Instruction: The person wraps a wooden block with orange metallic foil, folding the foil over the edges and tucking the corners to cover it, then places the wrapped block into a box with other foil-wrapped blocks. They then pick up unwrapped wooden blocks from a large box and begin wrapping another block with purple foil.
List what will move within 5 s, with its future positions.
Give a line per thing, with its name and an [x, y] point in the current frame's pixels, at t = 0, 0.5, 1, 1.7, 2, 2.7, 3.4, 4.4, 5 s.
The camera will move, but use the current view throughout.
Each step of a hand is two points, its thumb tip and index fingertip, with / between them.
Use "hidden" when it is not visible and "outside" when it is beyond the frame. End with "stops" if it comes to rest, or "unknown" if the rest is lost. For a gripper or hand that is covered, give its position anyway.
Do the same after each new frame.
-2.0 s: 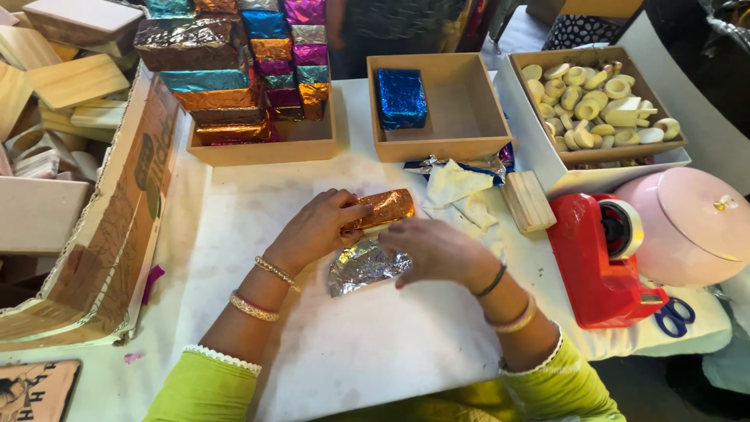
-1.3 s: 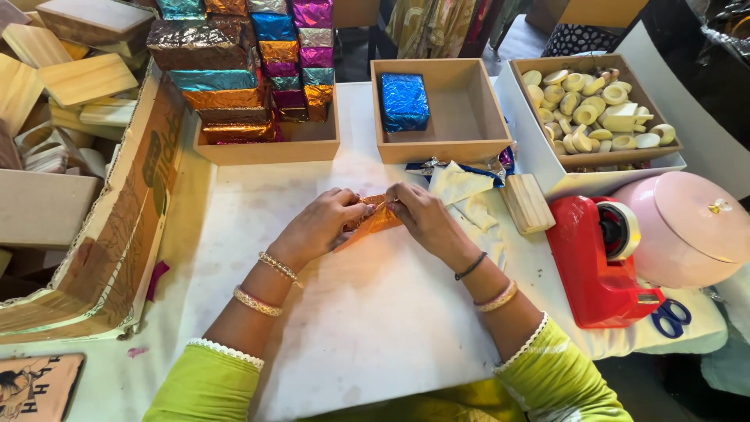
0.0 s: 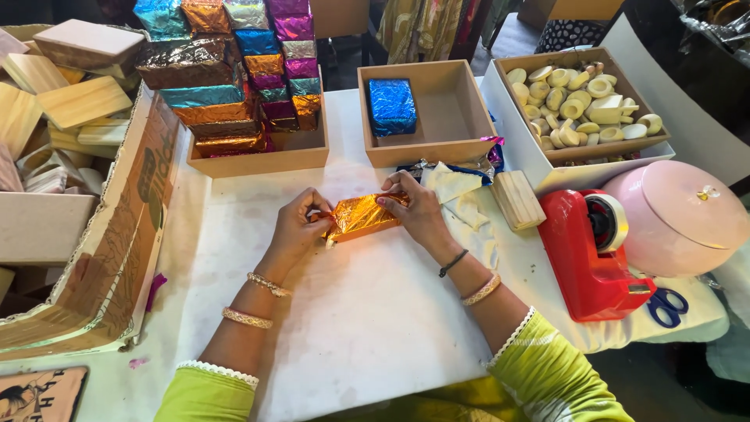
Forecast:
wooden block in orange foil: [363, 216] [360, 215] [364, 214] [370, 216] [370, 216] [369, 214] [370, 211] [347, 222] [344, 223]
left hand: [332, 221]/[324, 213] [323, 216]/[328, 202] [357, 221]/[365, 205] [362, 220]/[358, 207] [361, 217]/[356, 210] [360, 213]/[365, 195] [360, 215]/[365, 202] [329, 203]/[336, 196] [320, 212]/[330, 212]
right hand: [380, 199]/[388, 189] [381, 198]/[389, 192] [386, 197]/[390, 191] [392, 209]/[387, 200] [390, 203]/[400, 205] [388, 196]/[401, 205] [394, 192]/[405, 203] [372, 212]/[370, 207] [371, 213]/[368, 205]

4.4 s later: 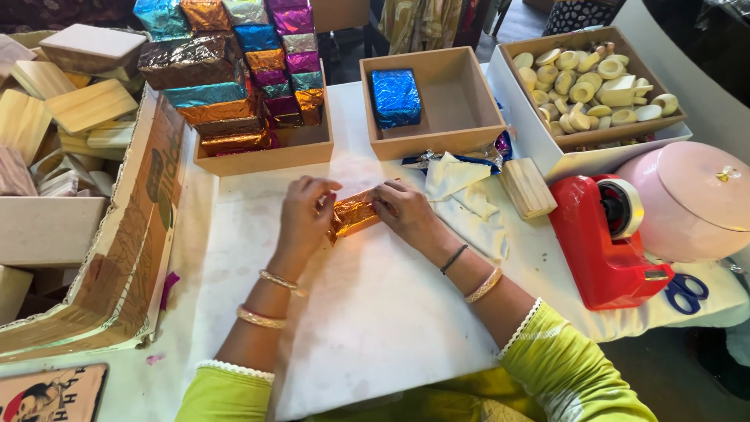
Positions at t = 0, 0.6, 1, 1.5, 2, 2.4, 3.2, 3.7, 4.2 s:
wooden block in orange foil: [350, 215] [347, 216] [348, 216] [350, 217] [348, 213] [355, 206] [365, 203] stops
left hand: [331, 196]/[338, 189] [324, 205]/[333, 204] [324, 204]/[331, 211] [334, 208]/[322, 215] [320, 194]/[312, 187] [365, 225]/[365, 198] [367, 231]/[364, 198] stops
right hand: [374, 204]/[373, 198] [373, 204]/[370, 196] [375, 205]/[369, 198] [374, 203]/[368, 198] [373, 205]/[368, 198] [374, 201]/[371, 189] [469, 180]/[478, 163] [669, 249]/[666, 245] [635, 255]/[636, 253]

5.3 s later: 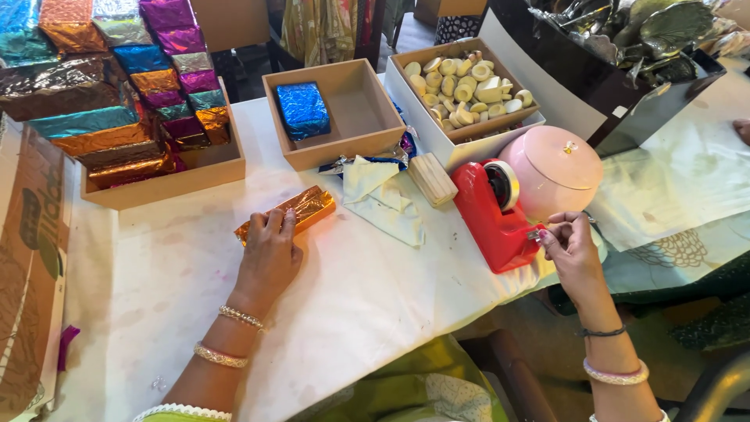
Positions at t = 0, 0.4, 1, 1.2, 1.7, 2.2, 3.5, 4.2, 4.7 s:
wooden block in orange foil: [288, 216] [289, 213] [292, 212] [293, 211] [294, 211] [290, 217] [297, 213] [280, 189] [284, 209]
left hand: [292, 246]/[289, 213] [292, 244]/[291, 211] [296, 243]/[290, 207] [300, 243]/[292, 206] [302, 242]/[294, 208] [302, 246]/[294, 210] [300, 230]/[278, 190] [295, 217]/[249, 183] [290, 208]/[270, 190]
right hand: [541, 233]/[551, 220] [539, 240]/[555, 230] [539, 243]/[557, 250] [531, 251]/[547, 257] [367, 223]/[381, 214] [305, 200]/[313, 188] [320, 157]/[332, 168] [287, 192]/[289, 161] [293, 221]/[278, 190]

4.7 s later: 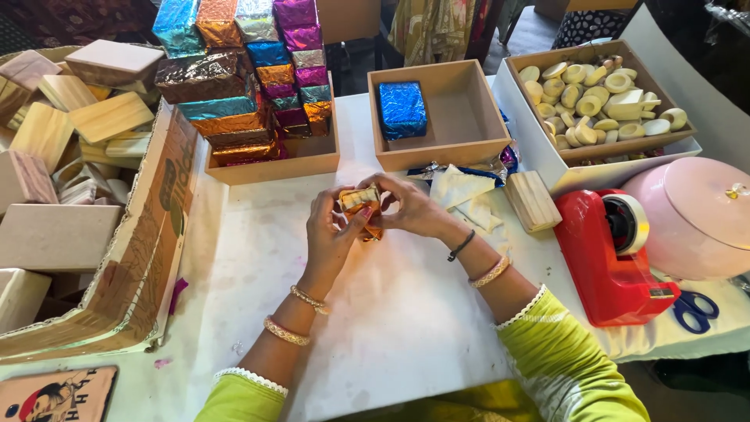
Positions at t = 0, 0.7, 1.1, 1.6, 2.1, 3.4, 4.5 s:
left hand: [368, 211]/[352, 189] [354, 205]/[346, 200] [348, 202]/[344, 200] [352, 214]/[338, 211] [350, 210]/[344, 208] [348, 213]/[347, 205] [355, 203]/[330, 171]
right hand: [368, 223]/[360, 191] [368, 208]/[370, 185] [360, 212]/[360, 201] [367, 208]/[366, 195] [366, 211]/[367, 193] [367, 216]/[359, 200] [371, 200]/[363, 169]

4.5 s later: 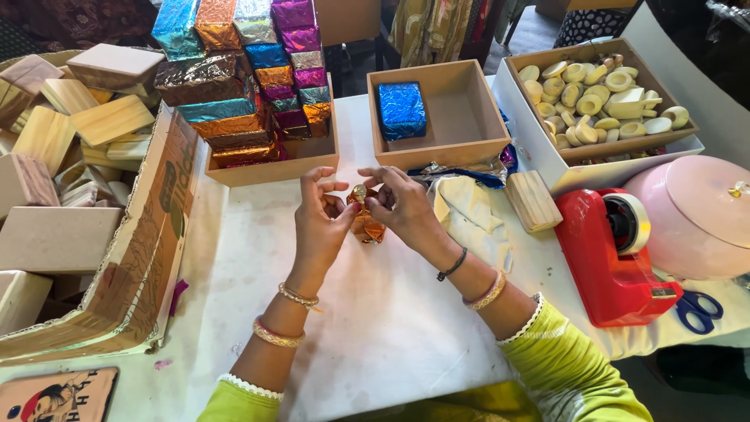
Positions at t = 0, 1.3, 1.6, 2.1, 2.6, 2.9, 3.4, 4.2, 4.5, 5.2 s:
left hand: [356, 203]/[331, 172] [352, 215]/[353, 205] [360, 221]/[352, 213] [360, 218]/[360, 199] [355, 217]/[362, 191] [355, 217]/[362, 192] [357, 219]/[364, 194] [357, 213]/[364, 188] [356, 211]/[362, 187] [359, 216]/[365, 192]
right hand: [371, 201]/[363, 169] [377, 220]/[369, 198] [374, 218]/[368, 202] [375, 206]/[370, 194] [375, 202]/[373, 187] [388, 196]/[396, 167] [655, 279]/[666, 266] [651, 261]/[653, 260] [658, 253]/[659, 253] [654, 301]/[659, 303]

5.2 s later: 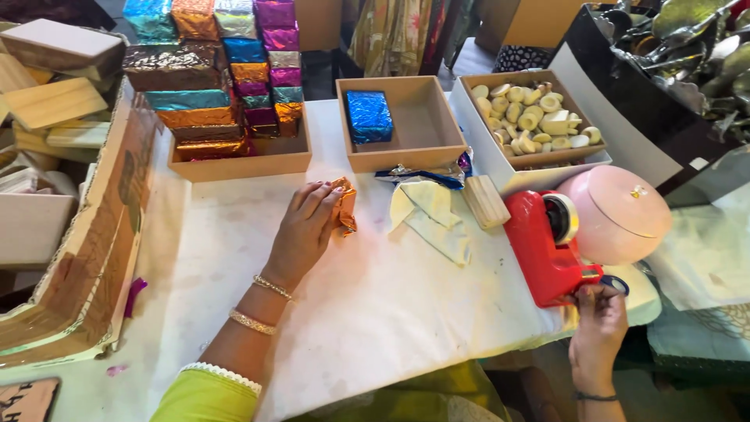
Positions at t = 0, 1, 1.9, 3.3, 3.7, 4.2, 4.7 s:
wooden block in orange foil: [343, 206] [342, 207] [340, 206] [325, 203] [298, 172] [324, 196] [326, 199]
left hand: [331, 214]/[339, 190] [333, 215]/[336, 190] [331, 211]/[329, 188] [330, 201]/[311, 163] [274, 185]/[258, 164] [324, 214]/[312, 194] [328, 215]/[318, 190]
right hand: [583, 290]/[586, 291] [341, 180]/[347, 176] [337, 185]/[348, 173] [333, 195]/[326, 173] [321, 224]/[326, 227] [335, 203]/[331, 176] [335, 204]/[330, 178]

